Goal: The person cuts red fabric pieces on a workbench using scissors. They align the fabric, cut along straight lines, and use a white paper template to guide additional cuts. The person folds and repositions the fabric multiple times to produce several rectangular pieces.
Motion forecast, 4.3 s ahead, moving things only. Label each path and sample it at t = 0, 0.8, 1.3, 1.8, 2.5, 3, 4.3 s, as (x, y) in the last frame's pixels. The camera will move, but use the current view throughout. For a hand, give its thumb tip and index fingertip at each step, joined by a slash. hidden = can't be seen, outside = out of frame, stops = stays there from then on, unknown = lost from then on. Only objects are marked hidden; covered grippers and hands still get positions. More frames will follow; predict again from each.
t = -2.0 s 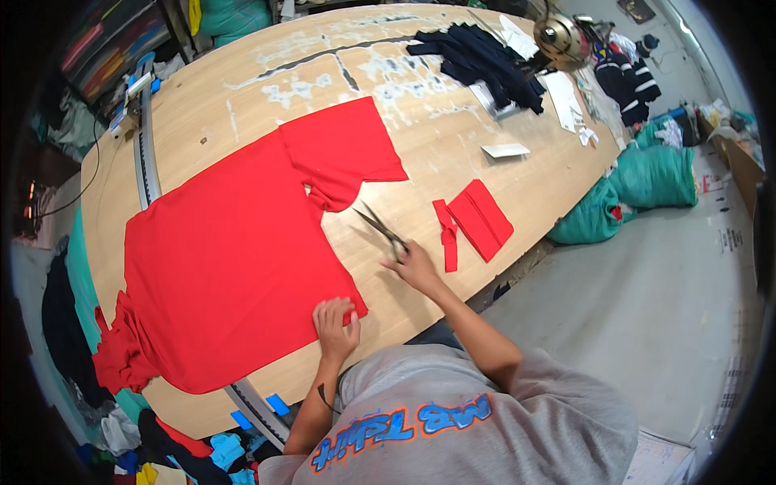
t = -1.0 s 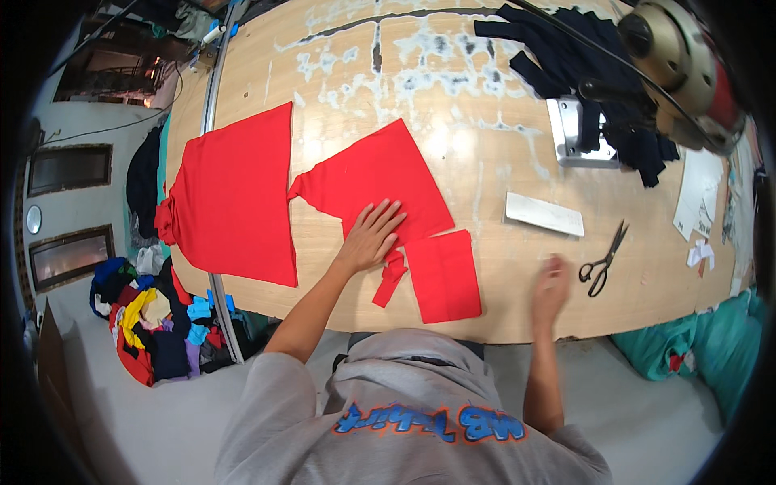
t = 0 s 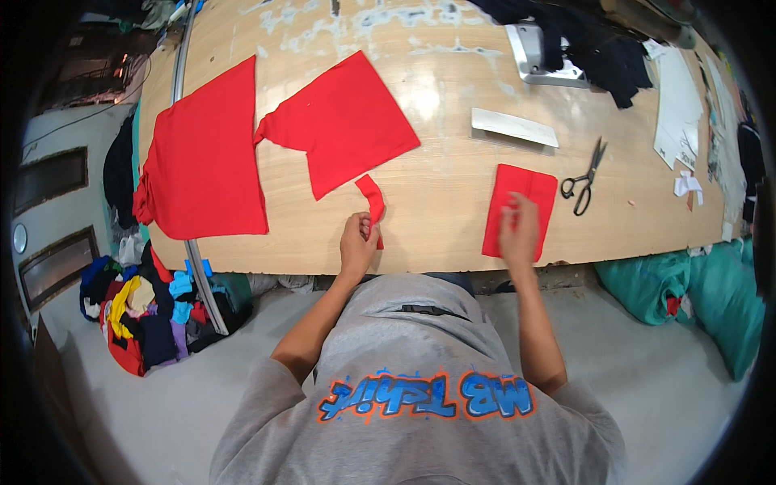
red fabric piece with pointed tail: (346, 125) (347, 121) (349, 118) (349, 140) (340, 179) (339, 182) (298, 180)
narrow red fabric strip: (375, 206) (599, 91) stops
white paper template: (514, 127) (514, 127) (509, 130) (519, 94) (418, 279) (455, 308) (358, 157)
left hand: (378, 226)/(370, 218) (376, 165)/(372, 155) (372, 155)/(369, 154) (346, 170)/(328, 150) (316, 176)/(299, 159) (314, 169)/(297, 151) (339, 176)/(329, 157)
right hand: (505, 209)/(515, 194) (545, 129)/(548, 113) (511, 150)/(509, 121) (531, 126)/(537, 85) (437, 300)/(441, 295) (473, 319)/(487, 309) (390, 168)/(402, 152)

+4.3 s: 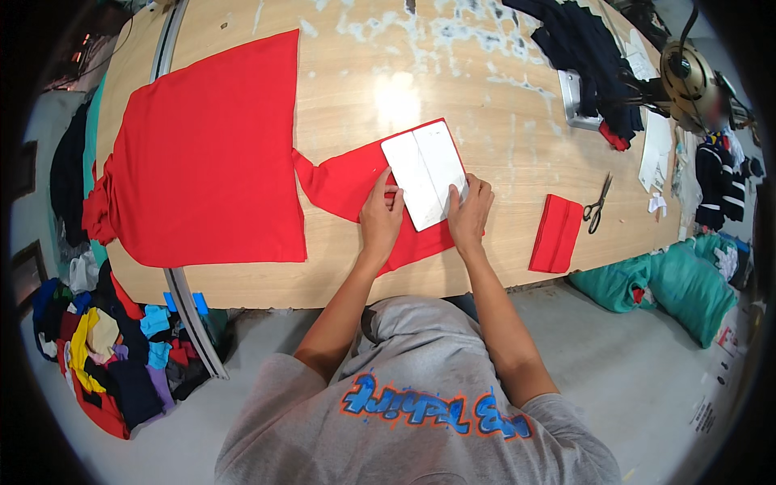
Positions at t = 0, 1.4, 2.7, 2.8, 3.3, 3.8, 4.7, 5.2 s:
white paper template: (426, 175) (424, 171) (425, 172) (426, 171) (431, 193) (443, 166) (443, 167) (399, 185)
left hand: (402, 193)/(388, 170) (373, 217)/(368, 196) (404, 211)/(397, 192) (411, 204)/(398, 185) (430, 204)/(421, 184) (436, 201)/(426, 171) (435, 187)/(427, 186) (390, 205)/(385, 205)
right hand: (454, 189)/(469, 174) (451, 187)/(466, 168) (440, 192)/(459, 167) (447, 187)/(464, 165) (442, 217)/(439, 202) (459, 177)/(465, 164) (458, 183)/(464, 167) (422, 206)/(419, 183)

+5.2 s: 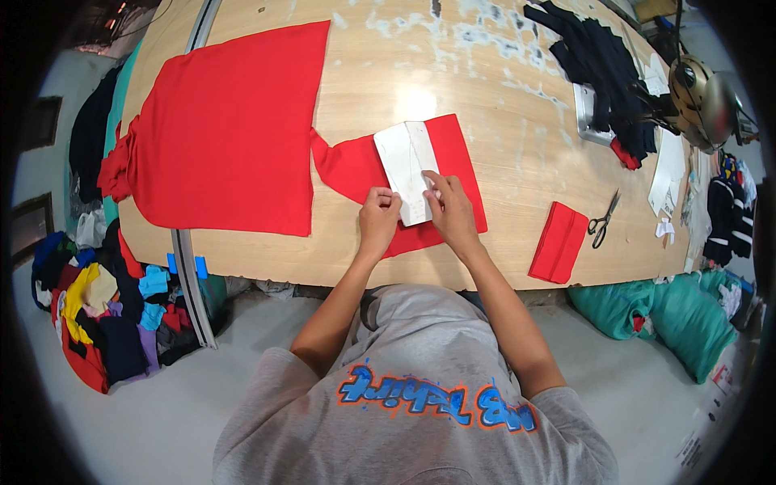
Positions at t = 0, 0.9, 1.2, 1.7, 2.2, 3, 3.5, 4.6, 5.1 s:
left hand: (397, 194)/(393, 195) (384, 208)/(375, 190) (385, 206)/(373, 186) (386, 206)/(374, 184) (383, 207)/(371, 184) (393, 209)/(399, 182) (379, 215)/(384, 184) (411, 192)/(421, 133) (415, 194)/(423, 136)
right hand: (428, 197)/(427, 175) (417, 208)/(414, 180) (432, 200)/(436, 172) (427, 201)/(436, 170) (422, 201)/(434, 172) (619, 251)/(628, 239) (618, 242)/(621, 237) (435, 125)/(437, 127) (435, 139)/(438, 140)

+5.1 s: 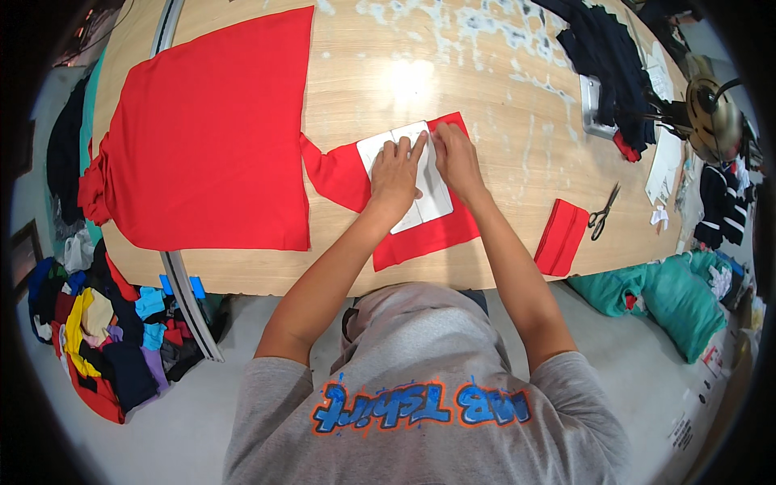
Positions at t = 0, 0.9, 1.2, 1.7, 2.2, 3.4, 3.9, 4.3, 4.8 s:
small pink tailor's chalk: (433, 135) (448, 194) (374, 166) (360, 144) (368, 170) (392, 229) (438, 217) (471, 203) (440, 200)
left hand: (415, 194)/(423, 133) (385, 166)/(423, 153) (387, 146)/(415, 157) (388, 137)/(422, 151) (380, 145)/(421, 151) (391, 204)/(415, 147) (388, 206)/(414, 147) (391, 198)/(396, 151) (384, 181)/(357, 168)
right hand: (437, 137)/(440, 138) (450, 193)/(452, 194) (373, 173)/(378, 170) (357, 158)/(358, 152) (366, 187)/(368, 181) (403, 243)/(393, 234) (451, 227)/(440, 221) (473, 205)/(473, 199) (445, 197)/(447, 196)

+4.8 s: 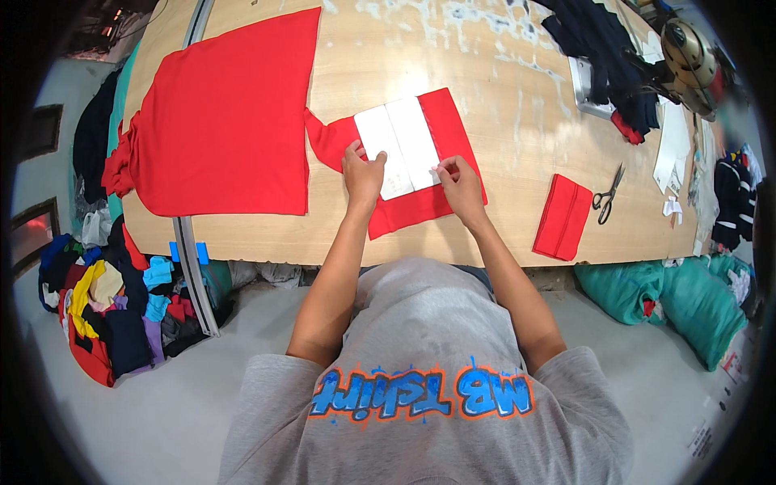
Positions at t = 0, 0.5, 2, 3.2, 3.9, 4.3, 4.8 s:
white paper template: (398, 148) (444, 169) (477, 198) (474, 200) (595, 155) (604, 165) (612, 141)
small pink tailor's chalk: (434, 170) hidden (459, 174) (530, 154) stops
left hand: (382, 154)/(359, 144) (440, 176)/(428, 164) (475, 216)/(454, 201) (441, 206)/(422, 204) (454, 204)/(443, 187) (450, 210)/(436, 187) (456, 208)/(446, 184)
right hand: (439, 169)/(442, 169) (468, 178)/(458, 181) (459, 173)/(458, 168) (499, 186)/(494, 167) (607, 168)/(603, 163) (589, 182)/(603, 175) (603, 175)/(612, 169)

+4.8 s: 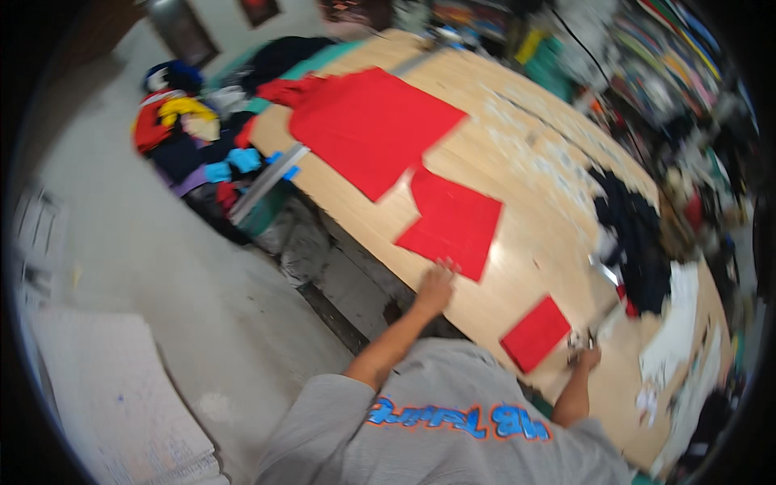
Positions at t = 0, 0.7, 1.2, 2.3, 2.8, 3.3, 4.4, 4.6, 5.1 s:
black scissors: (580, 343) (577, 349) (575, 366) (467, 281) (473, 278) (448, 294) (416, 262) (416, 263) (416, 255)
red fabric piece with pointed tail: (451, 226) (443, 238) (431, 240) (430, 238) (452, 219) (449, 214) stops
left hand: (453, 291)/(457, 266) (426, 302)/(427, 282) (412, 271)/(399, 254) (441, 204)/(441, 185) (458, 200)/(462, 185) (397, 253)/(401, 230) (404, 255)/(403, 230) stops
right hand: (583, 347)/(594, 344) (559, 350)/(578, 358) (566, 362)/(567, 370) (449, 308)/(461, 319) (447, 295)/(457, 310) (427, 322)/(449, 332) (408, 286)/(410, 308) (408, 289)/(411, 311) (409, 279)/(412, 300)

